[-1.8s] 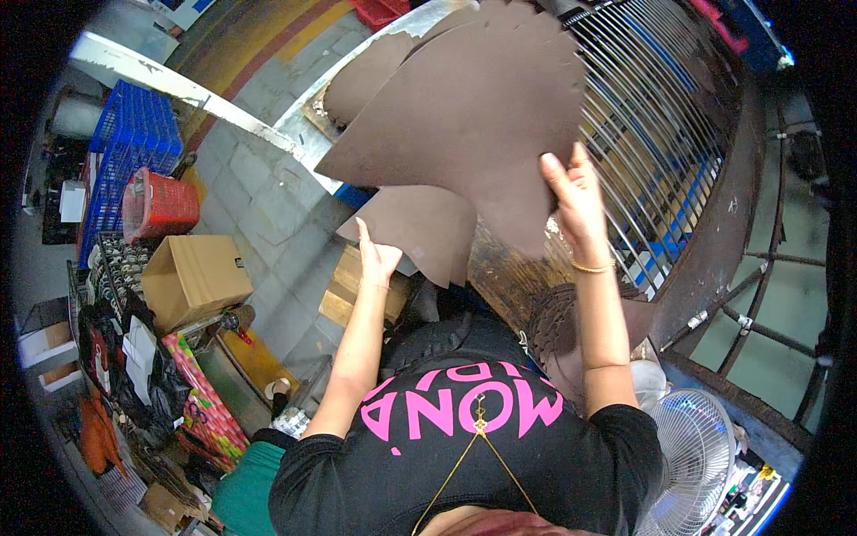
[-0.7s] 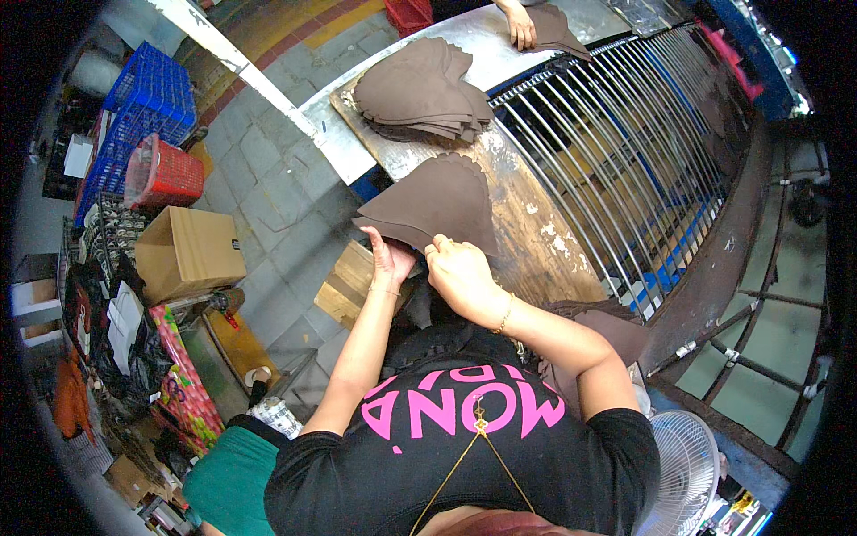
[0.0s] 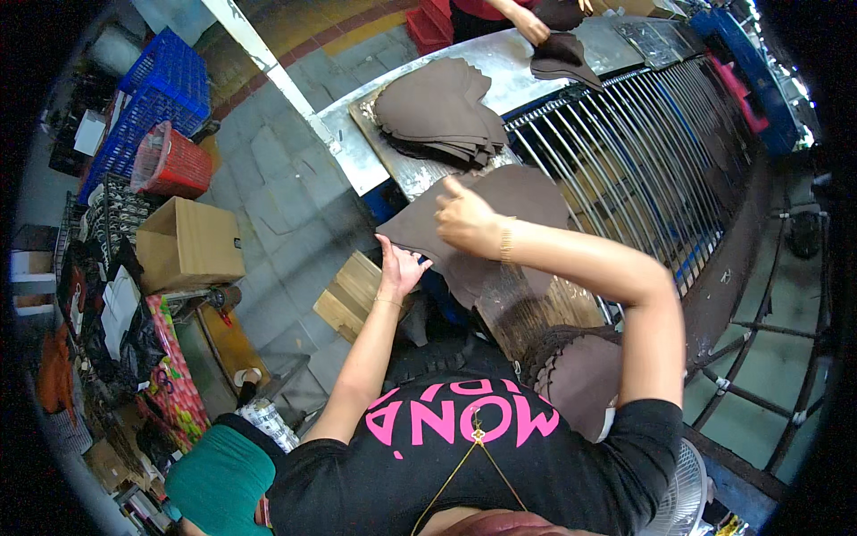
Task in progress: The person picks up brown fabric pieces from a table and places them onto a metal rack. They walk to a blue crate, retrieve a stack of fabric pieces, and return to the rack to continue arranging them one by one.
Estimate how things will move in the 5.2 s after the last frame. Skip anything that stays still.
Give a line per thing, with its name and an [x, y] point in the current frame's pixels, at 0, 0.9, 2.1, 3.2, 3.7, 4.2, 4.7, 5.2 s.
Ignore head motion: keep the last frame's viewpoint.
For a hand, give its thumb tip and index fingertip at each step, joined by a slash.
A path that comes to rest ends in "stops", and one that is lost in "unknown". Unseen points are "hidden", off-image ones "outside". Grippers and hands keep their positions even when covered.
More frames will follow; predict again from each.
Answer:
small stack of brown fabric pieces: [475, 241] [438, 228] [490, 237] [490, 267] [590, 367] stops
thick stack of brown fabric pieces: [439, 111] [439, 111] [439, 111] [439, 111] [439, 111] [439, 111] [435, 114] [426, 128]
left hand: [374, 233]/[410, 225] [430, 228]/[429, 221] [484, 240]/[473, 206] [454, 241]/[453, 210] [433, 266]/[429, 229] [375, 272]/[374, 255] [363, 255]/[360, 250] [362, 146]/[367, 164]
right hand: [453, 235]/[455, 231] [463, 245]/[472, 212] [516, 249]/[523, 216] [538, 305]/[544, 287] [530, 404]/[516, 408] [468, 209]/[473, 204] [468, 93]/[481, 110] [445, 131]/[467, 142]

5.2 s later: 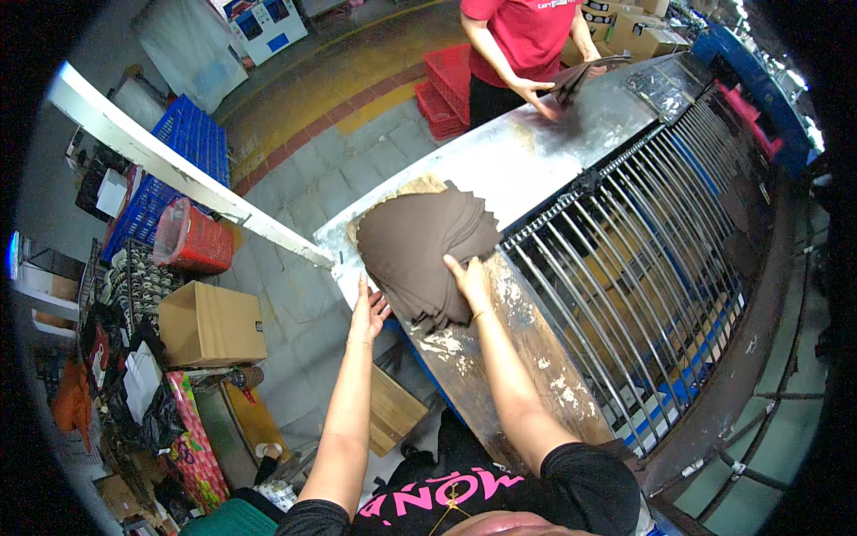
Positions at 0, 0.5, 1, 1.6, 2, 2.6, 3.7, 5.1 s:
thick stack of brown fabric pieces: [424, 251] [417, 296] [417, 410] outside outside outside hidden hidden
left hand: [359, 276]/[370, 286] [369, 307]/[378, 307] [368, 413]/[382, 400] outside outside outside unknown
right hand: [443, 257]/[469, 261] [422, 317]/[442, 331] [401, 446]/[401, 432] outside outside outside unknown

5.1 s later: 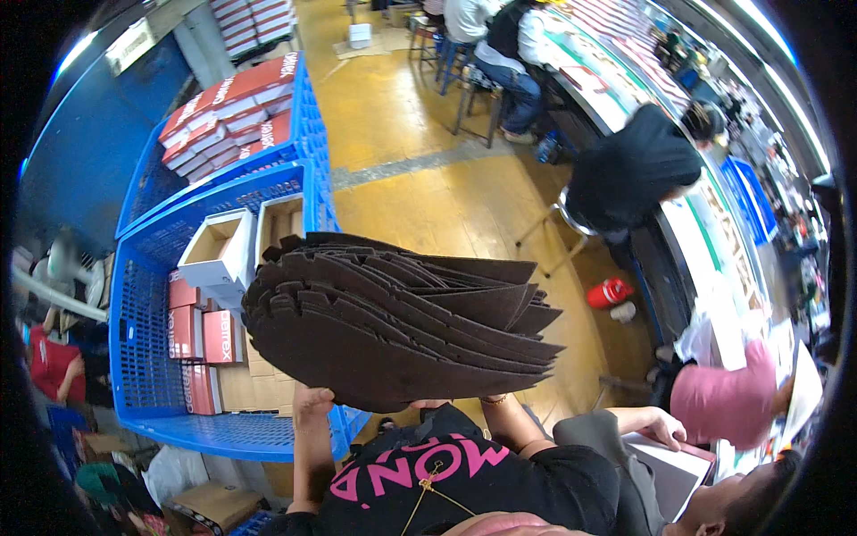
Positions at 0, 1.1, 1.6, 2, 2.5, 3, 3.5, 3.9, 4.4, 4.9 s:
thick stack of brown fabric pieces: [395, 322] [412, 172] [398, 78] [382, 29] [382, 9] outside outside outside outside outside
left hand: [329, 399]/[324, 342] [336, 201]/[345, 197] [326, 68]/[337, 68] [332, 28]/[344, 25] [341, 11]/[352, 15] [327, 4]/[333, 7] outside outside outside outside
right hand: [429, 345]/[433, 326] [439, 206]/[435, 202] [423, 85]/[416, 90] [392, 38]/[390, 44] [387, 12]/[386, 14] outside/[362, 1] outside outside outside outside

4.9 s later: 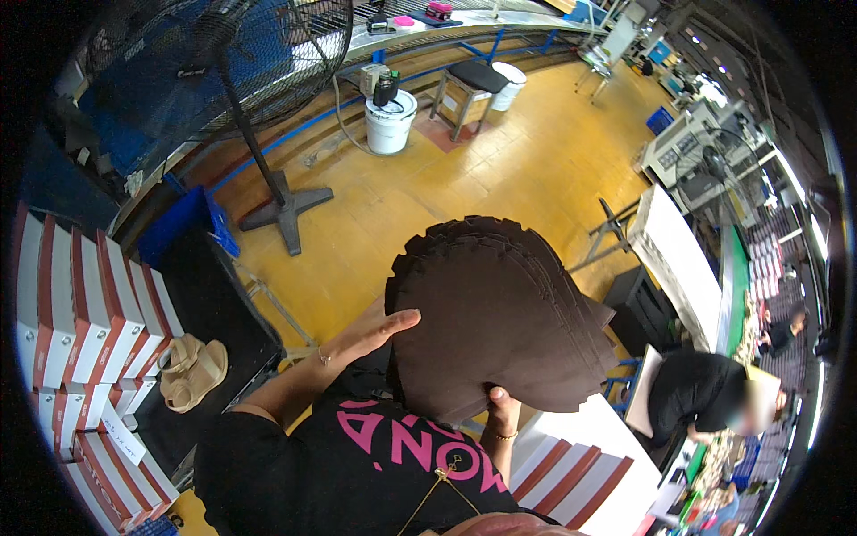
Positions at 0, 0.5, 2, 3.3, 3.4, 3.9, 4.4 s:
thick stack of brown fabric pieces: [493, 319] [581, 138] [554, 18] [484, 3] [483, 7] [472, 10] [476, 10]
left hand: [421, 314]/[412, 278] [549, 146]/[536, 129] [481, 92]/[473, 95] [451, 81]/[444, 80] [451, 79]/[444, 79] [446, 74]/[440, 76] [453, 69]/[446, 70]
right hand: [488, 391]/[493, 363] [595, 200]/[577, 192] [561, 28]/[555, 22] [495, 10]/[485, 10] [496, 10]/[493, 15] [481, 14]/[476, 18] [491, 16]/[491, 17]

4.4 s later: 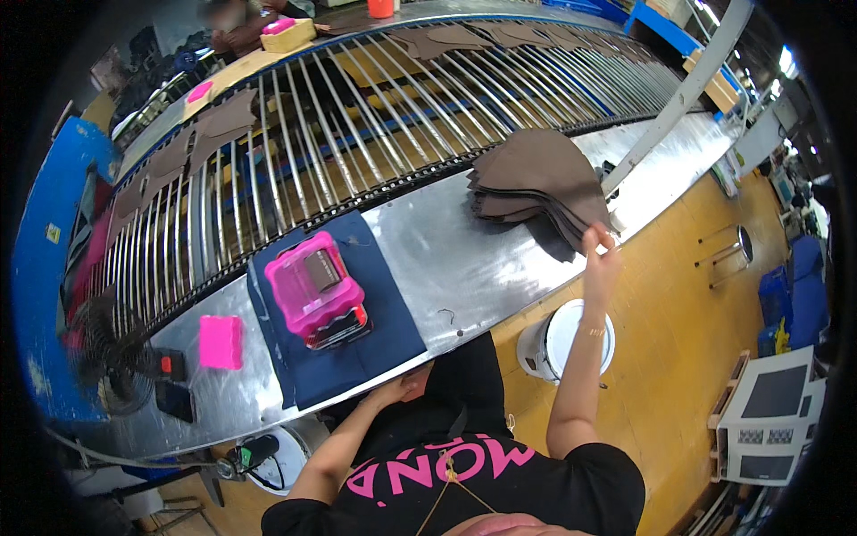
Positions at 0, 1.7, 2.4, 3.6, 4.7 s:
single brown fabric piece: [542, 167] [242, 207] [406, 202] [274, 193] [274, 193]
left hand: [417, 386]/[410, 365] [169, 316]/[170, 307] [288, 286]/[284, 280] [213, 326]/[200, 311] [232, 309]/[215, 290]
right hand: [588, 232]/[589, 227] [328, 253]/[322, 227] [453, 239]/[460, 240] [407, 146]/[420, 127] [578, 200]/[602, 185]

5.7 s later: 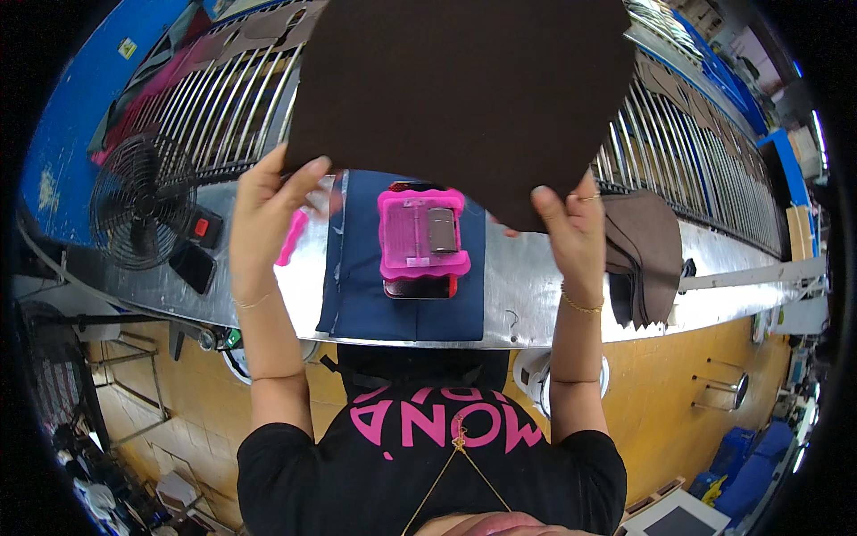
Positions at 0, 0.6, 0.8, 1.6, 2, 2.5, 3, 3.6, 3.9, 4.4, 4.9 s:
single brown fabric piece: [462, 100] [408, 143] [485, 181] [509, 72] [476, 78] [417, 104] [409, 99] [409, 99] [409, 99] hidden hidden
single brown fabric piece: hidden hidden hidden hidden hidden [645, 238] [647, 234] [647, 234] [665, 222] [519, 83] [384, 116]
left hand: [323, 164]/[321, 143] [275, 222]/[273, 215] [349, 220]/[345, 213] [412, 73]/outside [417, 46]/[415, 33] [384, 80]/[382, 74] [358, 84]/[351, 54] [329, 114]/[320, 77] [361, 126]/[356, 80] [367, 123]/[374, 119] [245, 203]/[243, 197]
right hand: [536, 189]/[539, 157] [477, 226]/[473, 216] [521, 248]/[522, 244] [614, 103]/[605, 84] [613, 60]/[608, 32] [676, 294]/[684, 288] [654, 284]/[673, 294] [682, 285]/[679, 283] [699, 272]/[701, 261] [588, 174]/[610, 148] [452, 213]/[453, 191]

